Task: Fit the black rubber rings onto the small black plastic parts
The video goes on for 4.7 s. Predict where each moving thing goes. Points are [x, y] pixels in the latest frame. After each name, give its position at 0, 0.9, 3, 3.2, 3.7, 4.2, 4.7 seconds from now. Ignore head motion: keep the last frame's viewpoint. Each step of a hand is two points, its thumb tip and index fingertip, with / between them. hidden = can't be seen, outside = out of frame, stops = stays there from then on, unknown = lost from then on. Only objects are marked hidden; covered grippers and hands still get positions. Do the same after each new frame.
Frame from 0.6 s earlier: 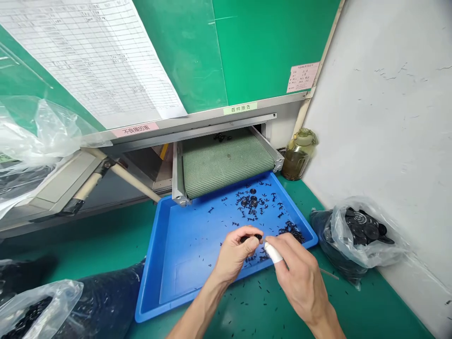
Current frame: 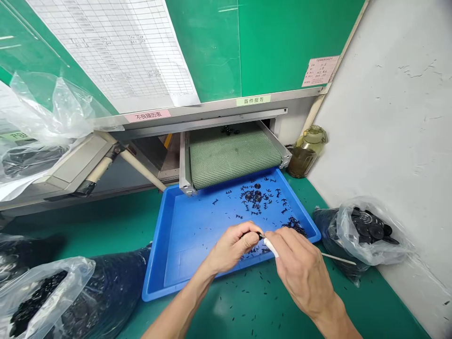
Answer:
thin metal trimming tool: [328, 256] [317, 245] [295, 284] [275, 280] stops
bunch of round black discs: [253, 195] [253, 195] [253, 195] [253, 195] [253, 195] [247, 228] [248, 237]
right hand: [280, 242]/[265, 239] [274, 242]/[265, 246] [276, 293]/[260, 286] [273, 246]/[258, 242] [256, 189]/[253, 185] [241, 221]/[246, 219] [248, 231]/[249, 232]

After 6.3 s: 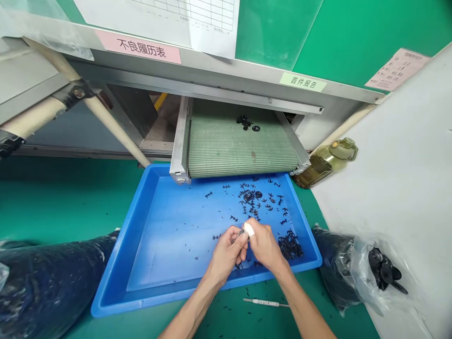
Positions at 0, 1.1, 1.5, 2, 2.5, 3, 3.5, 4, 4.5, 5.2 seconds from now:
bunch of round black discs: [242, 239] [232, 243] [231, 241] [239, 233] [245, 235] [241, 237] [224, 238] [227, 203] [230, 195] [218, 190]
left hand: [248, 231]/[246, 241] [239, 228]/[239, 224] [235, 230]/[233, 228] [249, 232]/[248, 228] [247, 231]/[246, 241] [243, 229]/[245, 232] [231, 220]/[230, 222] [233, 185]/[235, 192] [238, 178]/[237, 182] [220, 172]/[221, 174]
right hand: [252, 225]/[246, 227] [253, 207]/[245, 205] [256, 203]/[250, 201] [255, 229]/[251, 231] [251, 241]/[244, 230] [250, 228]/[237, 225] [264, 137]/[261, 134] [245, 199]/[234, 202] [242, 186]/[235, 187] [257, 135]/[246, 128]

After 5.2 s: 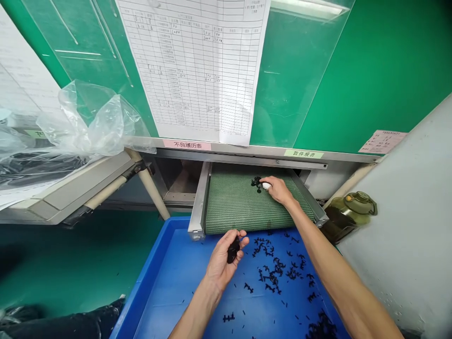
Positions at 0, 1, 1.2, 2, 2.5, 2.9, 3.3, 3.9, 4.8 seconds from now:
bunch of round black discs: [234, 249] [246, 246] [242, 246] [250, 254] [252, 265] [244, 257] [245, 254] [235, 255] [251, 258]
left hand: [236, 231]/[237, 232] [246, 235]/[248, 243] [243, 234]/[245, 241] [250, 242]/[254, 255] [255, 245]/[258, 267] [257, 254]/[253, 262] [254, 245]/[251, 256] [238, 233]/[244, 237] [253, 246]/[255, 258]
right hand: [269, 188]/[258, 182] [263, 217]/[258, 208] [259, 213]/[249, 200] [259, 256]/[256, 251] [262, 264]/[259, 260] [256, 255]/[255, 258] [272, 240]/[259, 234] [272, 186]/[269, 184] [266, 240]/[258, 229]

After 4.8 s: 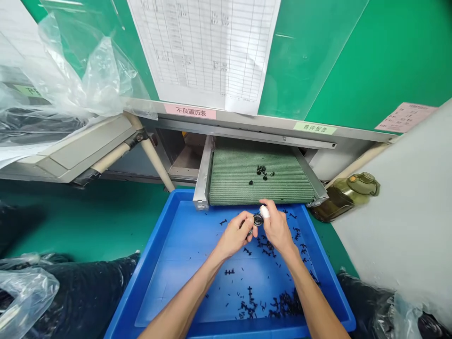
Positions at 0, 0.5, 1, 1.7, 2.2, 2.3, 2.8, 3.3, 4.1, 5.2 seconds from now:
thin metal trimming tool: hidden outside outside outside hidden hidden hidden outside [356, 330] hidden
bunch of round black discs: [251, 225] [271, 255] [306, 332] outside hidden hidden hidden hidden hidden hidden
small black plastic cap: [251, 183] [251, 183] [251, 183] [251, 183] [248, 188] [250, 187] [269, 244] [271, 256] [267, 255] [254, 232]
left hand: [254, 215]/[255, 226] [276, 244]/[275, 253] [319, 322]/[311, 305] outside [258, 196]/[259, 188] [258, 194]/[260, 190] [278, 255]/[280, 245] [276, 269]/[276, 256] [273, 265]/[272, 256] [259, 232]/[254, 230]
right hand: [266, 211]/[260, 202] [283, 258]/[270, 243] outside outside unknown

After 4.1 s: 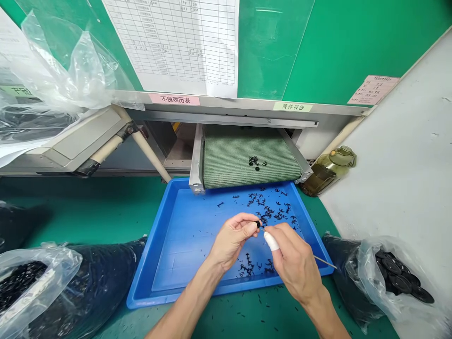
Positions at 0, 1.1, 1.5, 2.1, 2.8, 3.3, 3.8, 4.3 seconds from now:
thin metal trimming tool: [319, 259] hidden hidden [298, 232] [293, 237] [290, 228] [287, 219] [298, 235]
small black plastic cap: [258, 224] [247, 207] hidden hidden hidden hidden hidden hidden
small black plastic cap: [257, 169] [257, 169] [245, 194] [240, 210] [240, 215] [239, 198] hidden hidden
small black plastic cap: hidden [250, 167] [250, 167] [250, 167] [250, 167] [252, 169] [242, 199] [247, 207]
left hand: [258, 225]/[258, 220] [248, 205]/[244, 205] [248, 198]/[251, 196] [245, 207]/[246, 210] [245, 214]/[243, 213] [238, 198]/[243, 198] [243, 197]/[247, 199] [248, 206]/[250, 204]
right hand: [275, 239]/[262, 232] [265, 178]/[258, 169] [256, 202]/[248, 197] [267, 221]/[252, 212] [259, 224]/[248, 223] [261, 180]/[254, 171] [257, 205]/[242, 199] [264, 218]/[254, 211]

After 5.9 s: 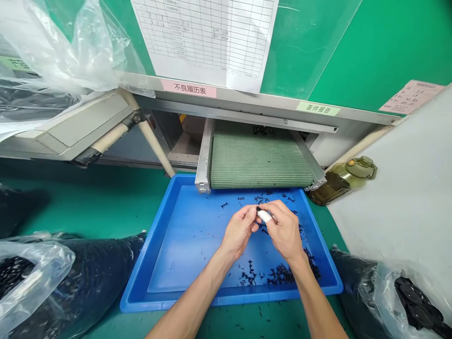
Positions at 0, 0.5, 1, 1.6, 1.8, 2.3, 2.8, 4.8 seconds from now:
thin metal trimming tool: hidden [320, 267] [317, 264] [313, 258] [302, 275] [281, 250] hidden hidden
small black plastic cap: [258, 209] [258, 222] [261, 226] [262, 227] [262, 223] [227, 236] [227, 276] hidden
left hand: [256, 208]/[262, 210] [256, 220]/[261, 215] [259, 225]/[260, 219] [260, 225]/[259, 222] [262, 222]/[258, 219] [226, 229]/[229, 226] [233, 255]/[235, 256] [285, 180]/[284, 177]
right hand: [268, 213]/[257, 207] [278, 236]/[263, 225] [275, 237]/[264, 234] [272, 237]/[265, 239] [270, 230]/[264, 230] [255, 236]/[247, 234] [250, 271]/[239, 263] unknown

